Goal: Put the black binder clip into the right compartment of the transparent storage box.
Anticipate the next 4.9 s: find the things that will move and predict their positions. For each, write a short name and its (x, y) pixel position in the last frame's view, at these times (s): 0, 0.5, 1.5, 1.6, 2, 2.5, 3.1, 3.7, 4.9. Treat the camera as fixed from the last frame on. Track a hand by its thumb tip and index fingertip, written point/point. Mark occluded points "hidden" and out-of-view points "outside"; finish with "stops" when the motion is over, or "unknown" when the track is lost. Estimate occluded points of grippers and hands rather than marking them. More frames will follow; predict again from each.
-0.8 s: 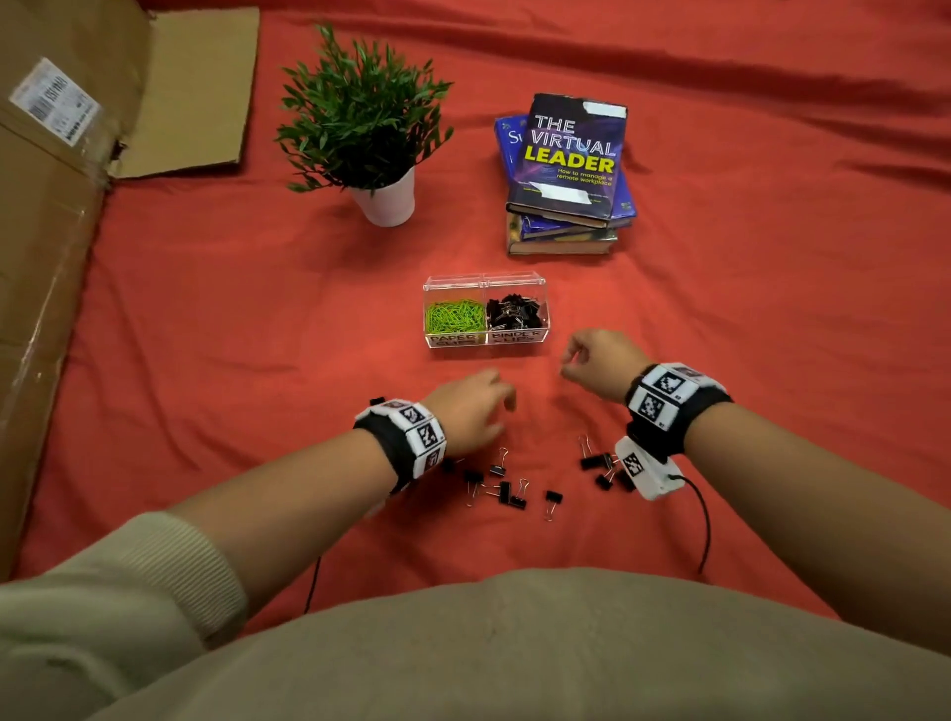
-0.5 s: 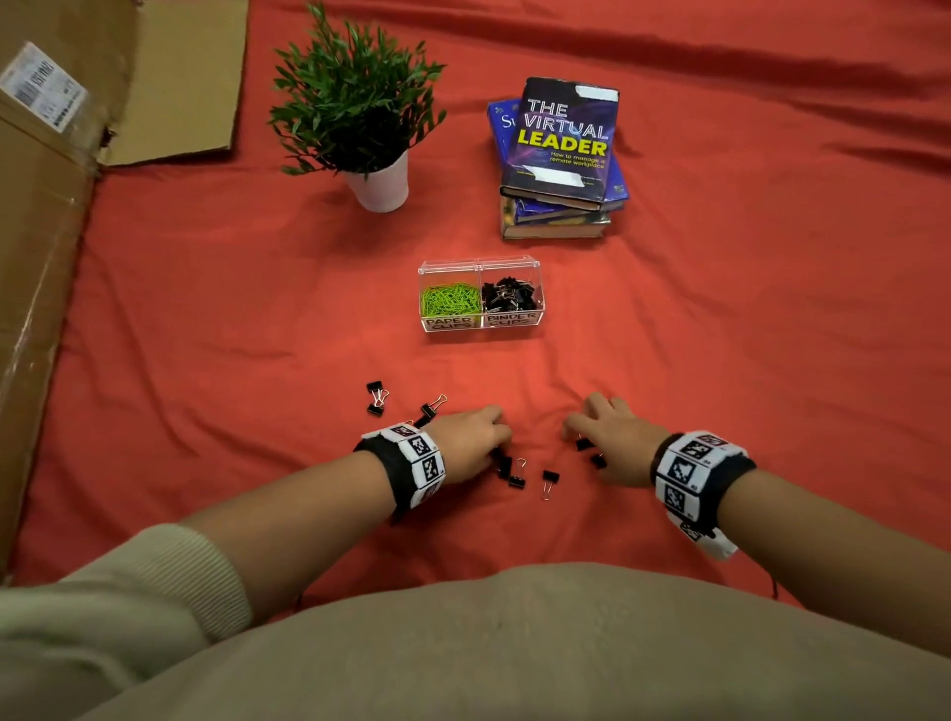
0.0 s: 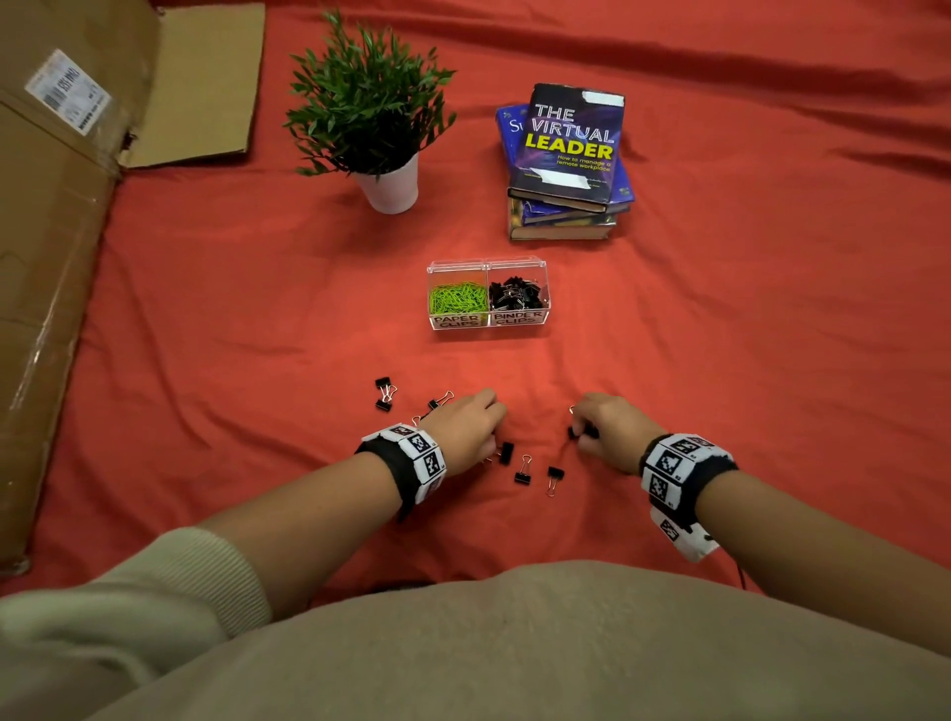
black binder clip: (585, 431) (524, 279) hidden hidden hidden hidden hidden hidden hidden
black binder clip: (505, 453) (508, 458) (510, 381) (512, 350) (514, 286) hidden hidden hidden hidden
black binder clip: (623, 460) (623, 460) (609, 449) (594, 442) hidden hidden hidden hidden hidden
black binder clip: (554, 476) (554, 476) (554, 476) (554, 476) (551, 474) (556, 303) hidden hidden hidden
black binder clip: hidden hidden hidden (453, 431) (453, 431) (453, 431) (451, 429) (431, 406) hidden
left hand: (488, 435)/(488, 422) (499, 455)/(513, 447) (516, 387)/(512, 380) (519, 353)/(514, 347) (504, 293)/(509, 285) (498, 300)/(509, 284) (452, 435)/(461, 419) (426, 414)/(426, 390) (380, 403)/(378, 386)
right hand: (584, 442)/(578, 439) (527, 287)/(530, 282) (615, 459)/(603, 458) (594, 454)/(583, 453) (560, 470)/(547, 463) (545, 315)/(552, 306) (513, 434)/(505, 432) (470, 447)/(464, 433) (450, 369)/(434, 358)

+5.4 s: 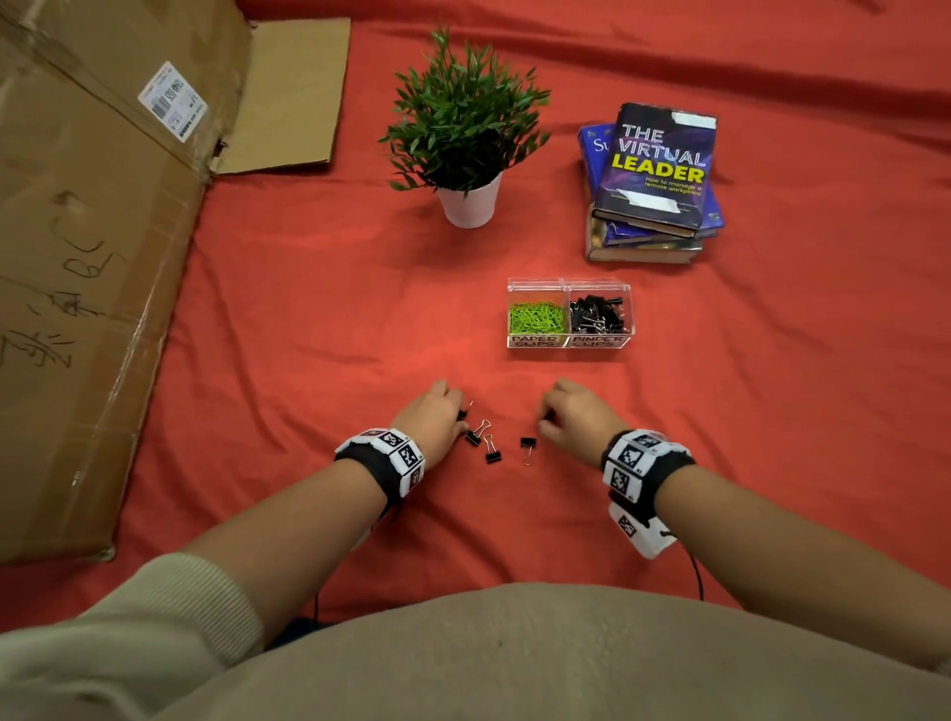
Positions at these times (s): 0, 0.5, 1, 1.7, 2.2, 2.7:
black binder clip: (462, 413) (463, 420) (464, 428) (540, 336) (596, 305) hidden
black binder clip: (493, 455) (493, 455) (493, 455) (547, 450) (642, 337) (611, 304)
black binder clip: (550, 415) (598, 312) hidden hidden hidden hidden
left hand: (466, 424)/(455, 409) (452, 422)/(458, 418) (456, 430)/(452, 421) (543, 342)/(539, 338) (600, 308)/(591, 301) (502, 441)/(482, 417)
right hand: (544, 423)/(545, 418) (599, 320)/(595, 317) (531, 454)/(522, 444) (545, 457)/(541, 448) (640, 334)/(639, 330) (611, 308)/(606, 308)

